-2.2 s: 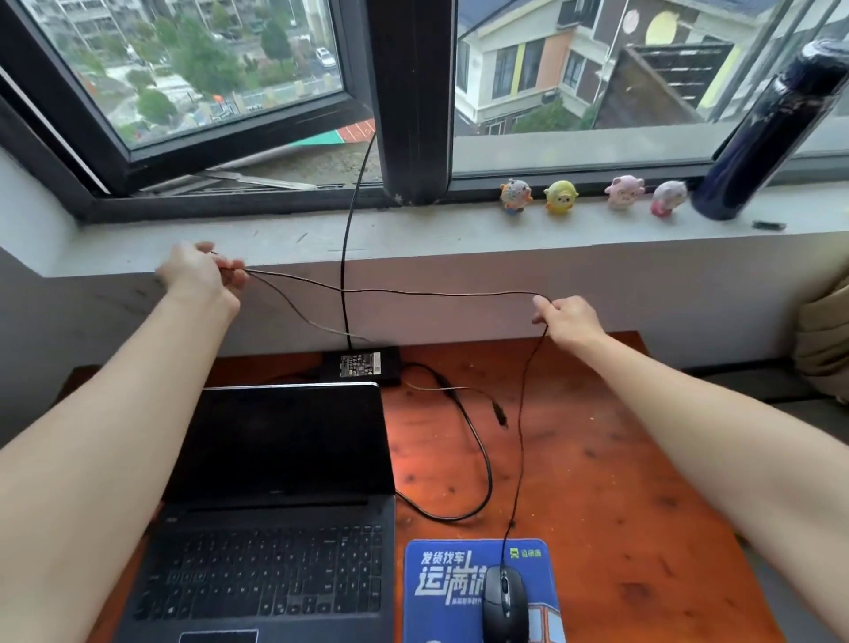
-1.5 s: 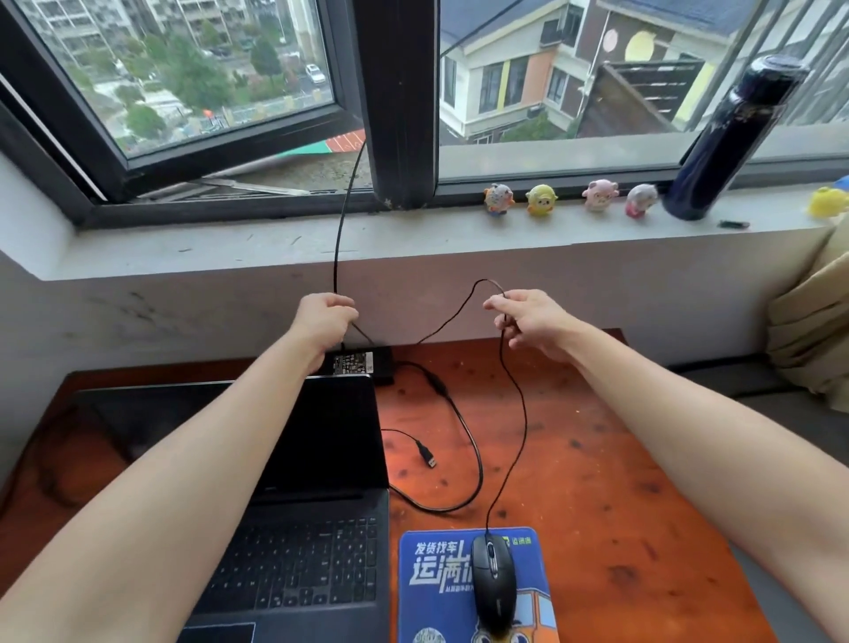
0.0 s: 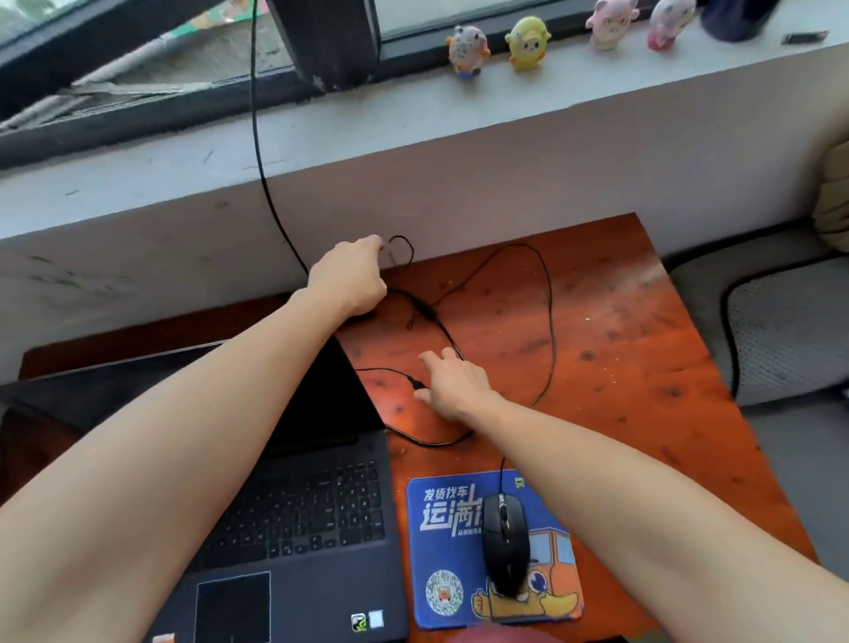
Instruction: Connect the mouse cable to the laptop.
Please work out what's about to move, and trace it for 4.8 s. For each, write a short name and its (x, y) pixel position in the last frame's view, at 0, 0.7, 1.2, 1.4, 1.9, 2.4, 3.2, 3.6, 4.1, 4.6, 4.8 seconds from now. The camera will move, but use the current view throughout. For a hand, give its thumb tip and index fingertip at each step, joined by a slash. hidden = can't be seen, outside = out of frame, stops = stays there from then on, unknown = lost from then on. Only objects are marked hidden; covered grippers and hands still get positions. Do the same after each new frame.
black mouse cable with USB plug: (418, 386) (488, 424) (447, 458) (449, 461) (444, 475) (483, 428) (405, 467) (408, 469) (396, 446) (400, 446) (395, 452)
left hand: (371, 276)/(379, 245) (426, 415)/(451, 399) (413, 478)/(407, 508) (417, 483)/(413, 512) (413, 490)/(411, 518) (362, 428)/(363, 408) (321, 528)/(314, 501) (320, 530)/(314, 502) (326, 515)/(314, 481) (344, 513)/(312, 469) (344, 513)/(313, 468)
right hand: (418, 392)/(426, 364) (490, 435)/(487, 431) (539, 490)/(540, 483) (552, 474)/(549, 465) (486, 492)/(496, 457) (464, 437)/(479, 436) (411, 458)/(419, 454) (405, 473)/(413, 460) (395, 457)/(401, 455) (399, 456)/(401, 444) (395, 457)/(401, 457)

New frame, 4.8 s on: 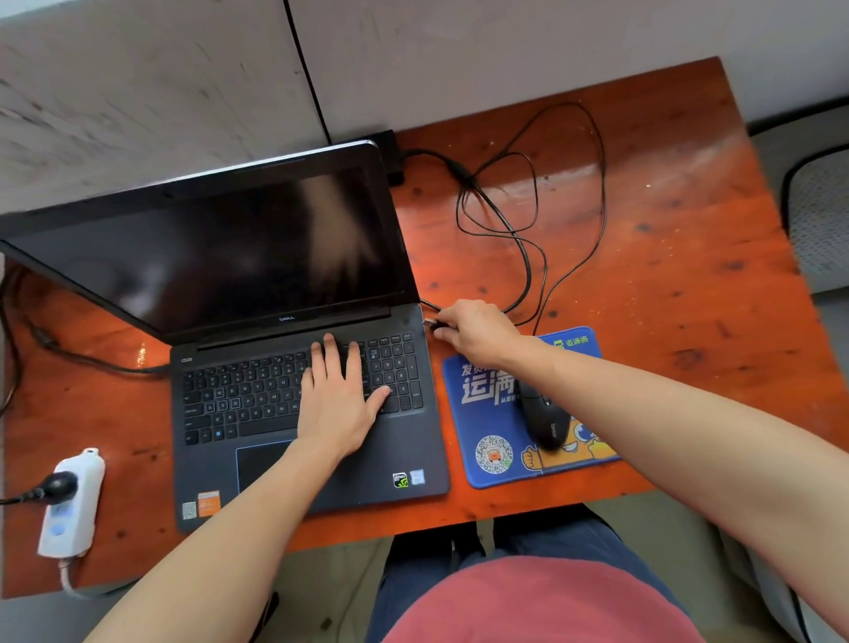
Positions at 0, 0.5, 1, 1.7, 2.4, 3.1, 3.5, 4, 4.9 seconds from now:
right hand: (436, 329)/(440, 331) (440, 334)/(445, 317) (436, 335)/(442, 319) (437, 344)/(447, 330) (440, 325)/(441, 317) (435, 332)/(439, 313) (441, 327)/(444, 321) (440, 337)/(435, 328) (441, 334)/(446, 319)

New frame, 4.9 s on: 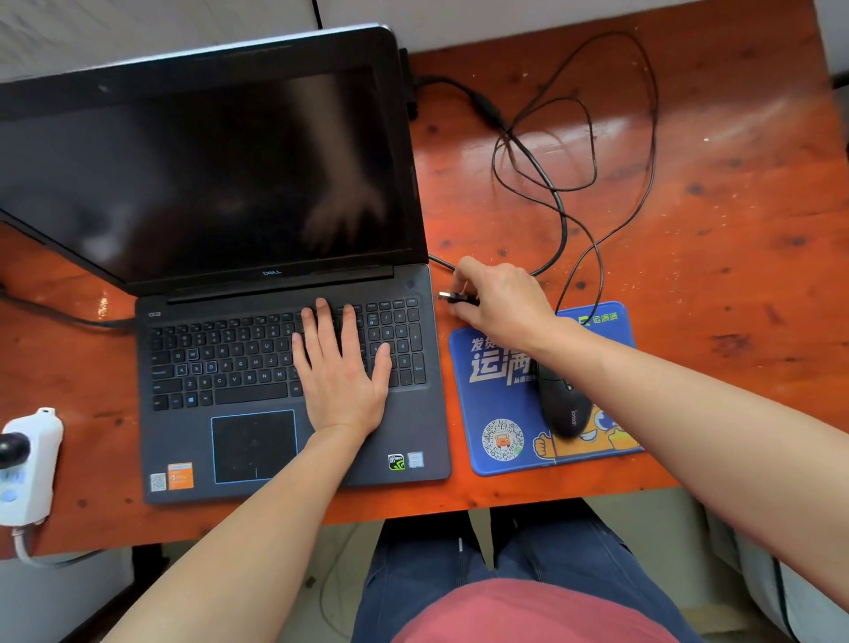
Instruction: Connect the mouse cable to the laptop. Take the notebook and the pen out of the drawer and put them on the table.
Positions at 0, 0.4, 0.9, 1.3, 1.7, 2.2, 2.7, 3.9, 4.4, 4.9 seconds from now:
left hand: (378, 344)/(341, 310) (379, 342)/(342, 311) (378, 342)/(341, 311) (379, 344)/(342, 311) (379, 346)/(344, 314) (299, 431)/(292, 417) outside outside outside outside
right hand: (452, 302)/(458, 284) (456, 281)/(452, 273) (452, 310)/(452, 298) (448, 312)/(444, 299) (442, 314)/(441, 300) (374, 381)/(350, 358) outside outside outside outside

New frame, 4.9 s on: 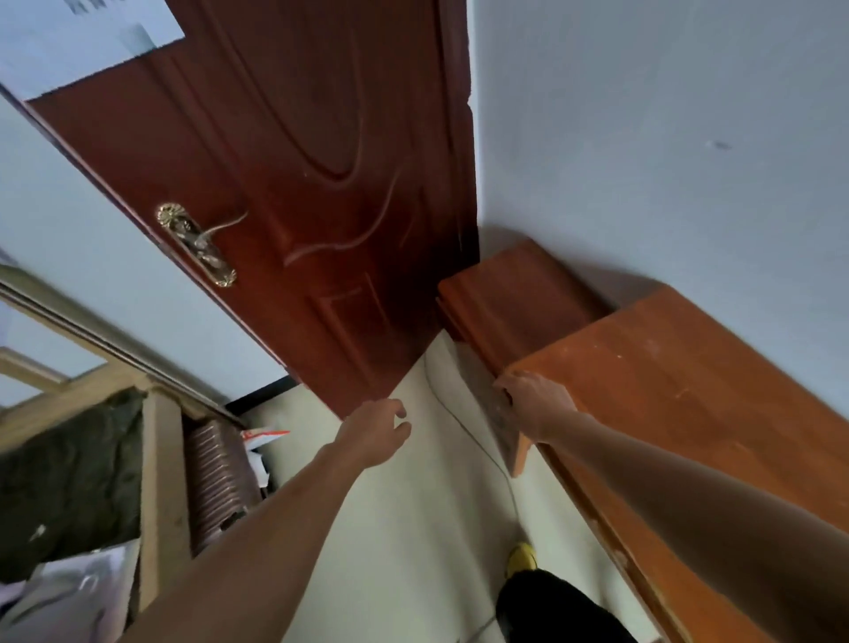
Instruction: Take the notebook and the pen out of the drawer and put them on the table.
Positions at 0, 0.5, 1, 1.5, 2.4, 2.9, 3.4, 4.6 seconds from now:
wooden drawer: hidden (461, 326) (461, 326) (469, 338) (444, 365) (442, 367) stops
left hand: (410, 421)/(402, 414) (402, 298)/(401, 299) (437, 283)/(429, 292) (451, 288)/(447, 298) (417, 332)/(414, 327) unknown
right hand: (499, 397)/(495, 385) (465, 310)/(468, 307) (491, 347)/(486, 362) (512, 363)/(509, 391) (463, 409)/(473, 420) (471, 366)/(480, 380) (473, 350)/(473, 369) (468, 351)/(463, 358)

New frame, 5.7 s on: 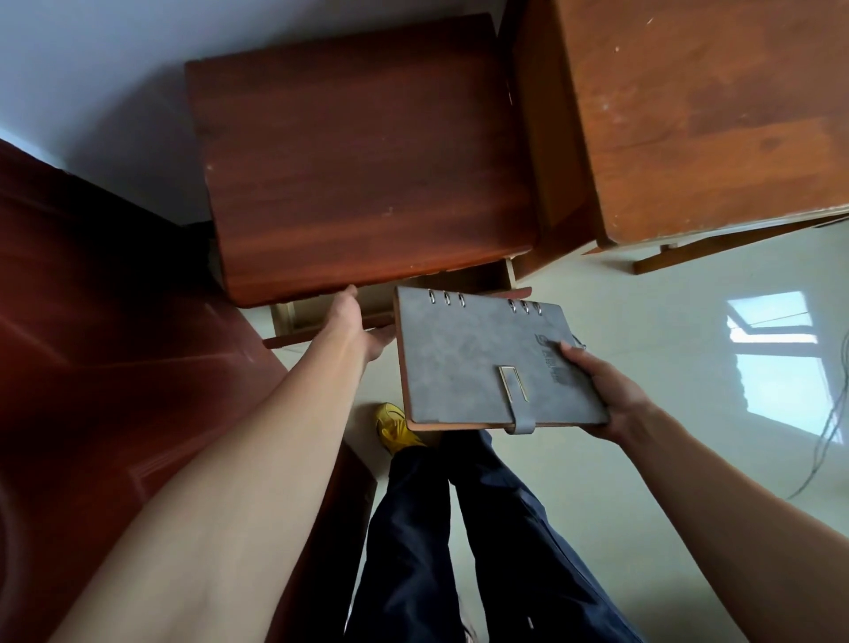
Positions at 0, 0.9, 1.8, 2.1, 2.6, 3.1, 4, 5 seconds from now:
wooden drawer: (387, 313) (409, 301) hidden hidden hidden hidden hidden hidden
gray ring-bound notebook: (491, 363) (478, 419) outside outside outside outside outside outside
slim pen: (578, 342) (587, 337) outside outside outside outside outside outside
left hand: (365, 282)/(366, 311) (460, 398)/(428, 385) outside outside outside outside outside outside
right hand: (553, 353)/(541, 362) (563, 375)/(546, 388) outside outside outside outside outside outside

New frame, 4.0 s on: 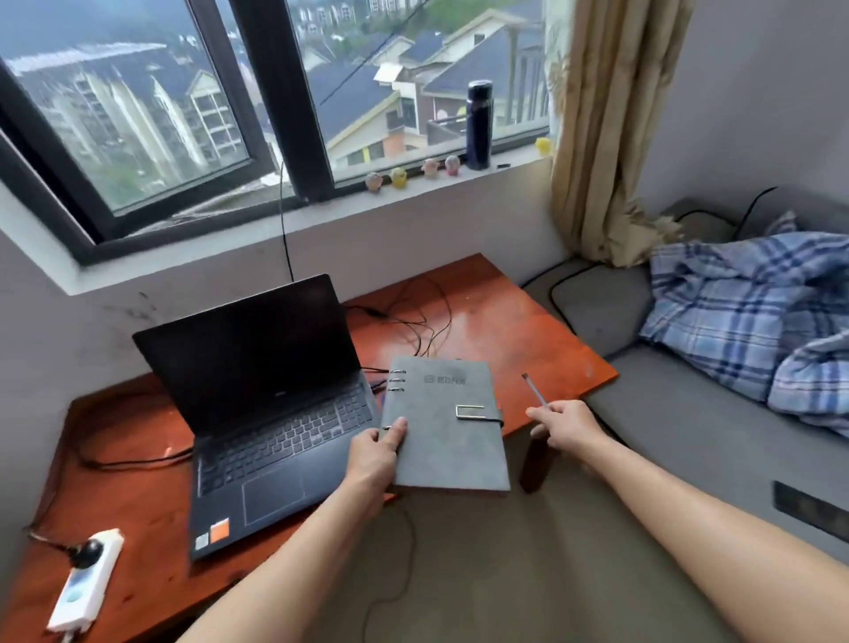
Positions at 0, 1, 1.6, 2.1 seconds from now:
gray ring-bound notebook: (444, 423) (521, 348) (514, 356) (520, 357)
slim pen: (539, 396) (544, 319) (540, 315) (549, 331)
left hand: (404, 420)/(395, 444) (518, 382)/(505, 378) (511, 365)/(480, 350) (519, 362)/(485, 353)
right hand: (528, 409)/(533, 426) (541, 335)/(539, 333) (542, 321)/(548, 327) (545, 337)/(552, 331)

